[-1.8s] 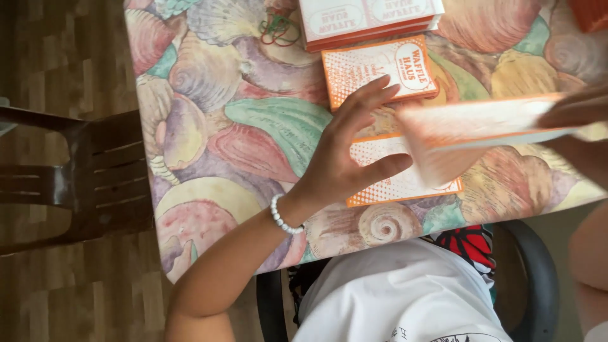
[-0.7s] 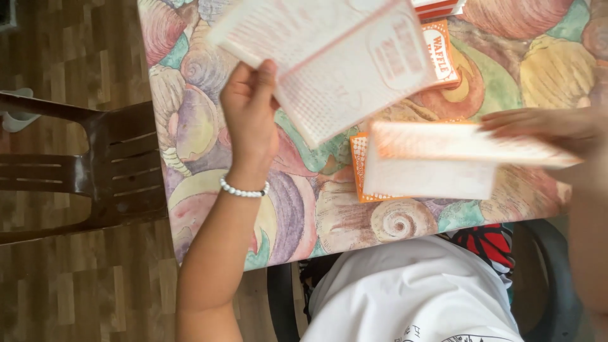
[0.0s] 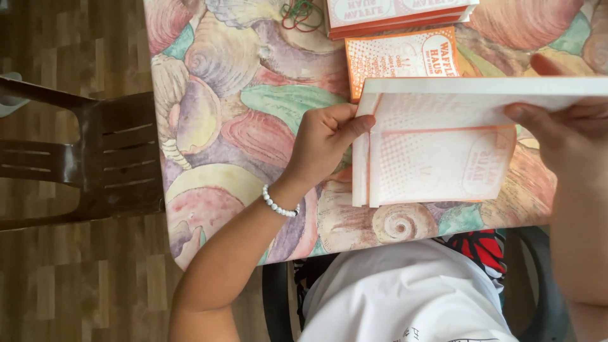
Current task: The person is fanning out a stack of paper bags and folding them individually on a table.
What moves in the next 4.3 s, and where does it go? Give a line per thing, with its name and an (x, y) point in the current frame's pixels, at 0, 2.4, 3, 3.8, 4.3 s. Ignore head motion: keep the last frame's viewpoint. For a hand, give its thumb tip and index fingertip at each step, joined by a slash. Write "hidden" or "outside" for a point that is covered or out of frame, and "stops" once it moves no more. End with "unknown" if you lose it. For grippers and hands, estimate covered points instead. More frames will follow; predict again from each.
orange and white paper bag: (442, 133) (434, 196) (434, 196) (434, 196) hidden
orange and white paper bag: hidden (523, 132) (461, 111) (370, 55) (448, 116)
orange and white paper bag: hidden hidden hidden (469, 154) (427, 203)
left hand: (372, 117)/(338, 139) (457, 135)/(472, 103) (384, 95)/(389, 97) (310, 65)/(303, 79) (374, 111)/(367, 120)
right hand: (514, 102)/(538, 67) (580, 136)/(580, 126) (511, 102)/(537, 82) (521, 131)/(506, 122) (519, 123)/(540, 80)

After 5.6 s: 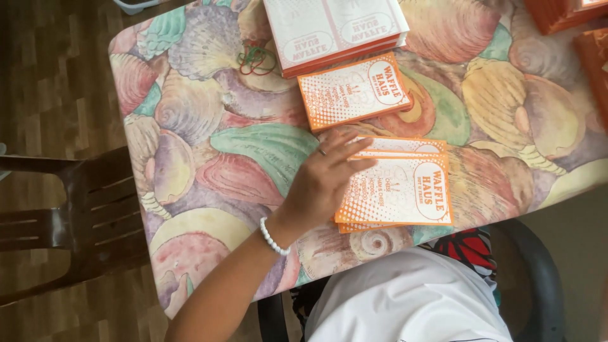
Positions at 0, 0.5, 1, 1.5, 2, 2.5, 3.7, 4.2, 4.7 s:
orange and white paper bag: hidden hidden (513, 138) (417, 131) (276, 96) (350, 132) (374, 181) (401, 193) (401, 193)
orange and white paper bag: hidden hidden hidden hidden (397, 147) (401, 198) hidden hidden hidden
left hand: (350, 166)/(380, 163) (391, 209)/(389, 162) (419, 116)/(427, 107) (340, 137)/(343, 132) (233, 116)/(236, 122) (284, 135)/(286, 135) (316, 149)/(325, 158) (373, 202)/(390, 169) (370, 207)/(363, 148)

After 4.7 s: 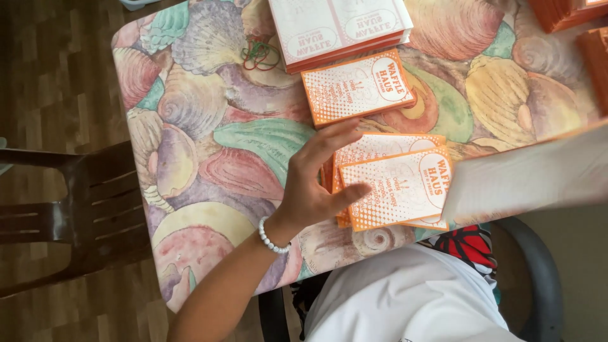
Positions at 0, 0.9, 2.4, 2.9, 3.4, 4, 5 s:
orange and white paper bag: (532, 176) (410, 147) hidden (478, 160) (462, 158) (391, 162) (391, 162)
orange and white paper bag: hidden hidden hidden (353, 169) (396, 185) hidden hidden
left hand: (373, 200)/(367, 141) (305, 129)/(288, 154) (335, 157)/(357, 162) (333, 145)/(329, 158) (328, 159)/(350, 169) (399, 201)/(395, 145) (388, 199)/(396, 153)
right hand: (516, 125)/(500, 112) (463, 110)/(471, 111) unknown

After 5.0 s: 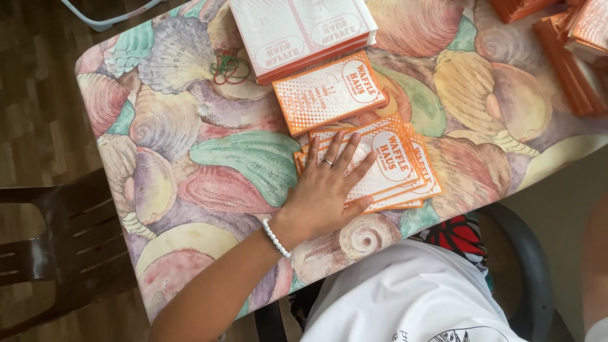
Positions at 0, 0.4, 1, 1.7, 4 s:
orange and white paper bag: hidden hidden (468, 131) (373, 157) (380, 179)
left hand: (372, 201)/(376, 155) (387, 220)/(364, 184) (394, 153)/(386, 106) (320, 138)/(317, 139) (285, 138)/(304, 133)

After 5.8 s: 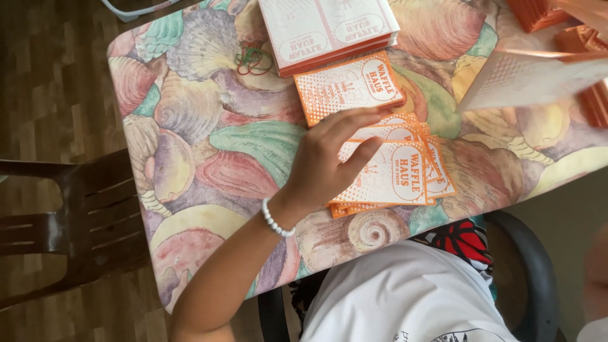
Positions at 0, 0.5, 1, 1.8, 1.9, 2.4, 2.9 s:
orange and white paper bag: hidden hidden (473, 85) (402, 113) (407, 113) (318, 113) (300, 78)
orange and white paper bag: hidden hidden hidden hidden hidden (443, 113) (383, 183)
left hand: (378, 139)/(381, 120) (372, 136)/(377, 119) (372, 130)/(369, 87) (345, 107)/(331, 128) (347, 109)/(343, 119) (277, 105)/(272, 130) (241, 87)/(252, 87)

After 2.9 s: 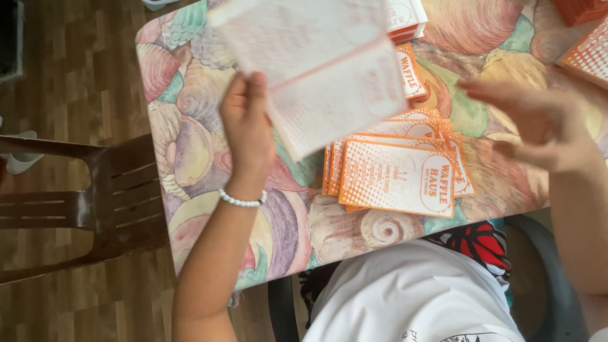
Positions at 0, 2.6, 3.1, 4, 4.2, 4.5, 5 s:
orange and white paper bag: (318, 66) (402, 154) hidden hidden hidden hidden hidden
orange and white paper bag: hidden (561, 123) (422, 120) (272, 59) (306, 75) (388, 113) (287, 67)
orange and white paper bag: hidden hidden hidden (396, 144) (385, 133) stops
left hand: (259, 75)/(270, 75) (401, 167)/(395, 123) (355, 120)/(353, 120) (228, 81)/(227, 76) (259, 87)/(258, 91) (326, 116)/(324, 112) (239, 81)/(239, 96)
right hand: (494, 144)/(479, 96) (568, 66)/(563, 59) (480, 95)/(522, 41) (465, 122)/(445, 124) (474, 118)/(458, 89) (428, 96)/(445, 67) (464, 119)/(444, 118)

